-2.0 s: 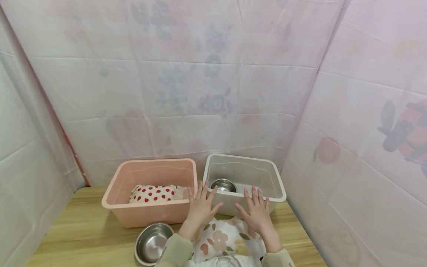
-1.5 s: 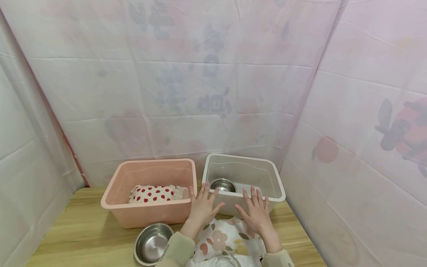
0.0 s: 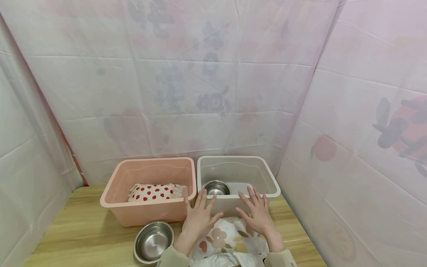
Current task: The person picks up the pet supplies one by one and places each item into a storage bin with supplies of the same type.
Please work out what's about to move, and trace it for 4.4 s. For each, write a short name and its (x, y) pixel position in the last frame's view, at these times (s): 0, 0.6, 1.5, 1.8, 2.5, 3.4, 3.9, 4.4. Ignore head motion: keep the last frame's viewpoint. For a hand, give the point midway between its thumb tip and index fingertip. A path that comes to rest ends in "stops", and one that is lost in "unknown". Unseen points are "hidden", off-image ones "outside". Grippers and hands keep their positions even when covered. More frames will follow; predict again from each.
left hand: (223, 206) (225, 208) (224, 209) (223, 209) (215, 205) (190, 212) (168, 227) (153, 242)
right hand: (242, 203) (243, 203) (243, 204) (244, 203) (256, 198) (269, 192) (271, 192) (272, 191)

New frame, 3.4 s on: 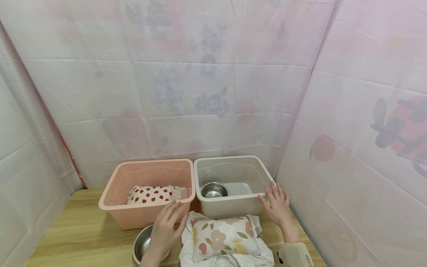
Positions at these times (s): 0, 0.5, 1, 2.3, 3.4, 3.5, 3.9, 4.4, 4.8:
stainless steel pet bowl: (144, 244) (144, 244) (144, 244) (144, 244) (154, 243) stops
left hand: (189, 214) (166, 228) (152, 244) (141, 244) (147, 243) stops

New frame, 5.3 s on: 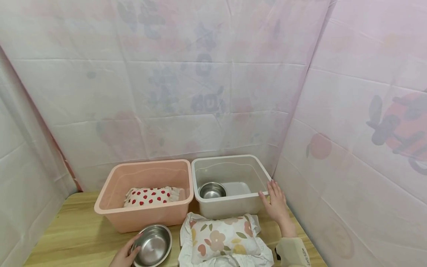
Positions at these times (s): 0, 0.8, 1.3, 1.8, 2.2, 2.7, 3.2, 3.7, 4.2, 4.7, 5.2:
stainless steel pet bowl: (152, 245) (156, 243) (161, 241) (169, 239) (174, 238) (180, 235) (185, 233) (188, 231) (192, 230) (196, 225) (201, 220)
left hand: (144, 245) (148, 240) (154, 236) (162, 232) (167, 231) (175, 228) (180, 225) (183, 223) (187, 221) (190, 216) (195, 211)

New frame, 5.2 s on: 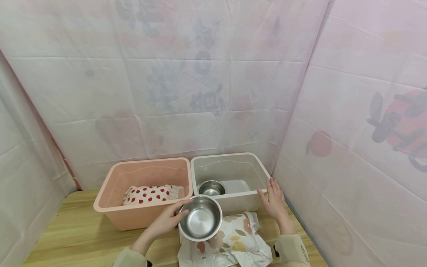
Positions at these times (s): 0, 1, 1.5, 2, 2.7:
stainless steel pet bowl: (200, 218) (207, 201) (211, 192) (215, 187) (219, 181)
left hand: (194, 209) (201, 193) (205, 184) (208, 181) (212, 175)

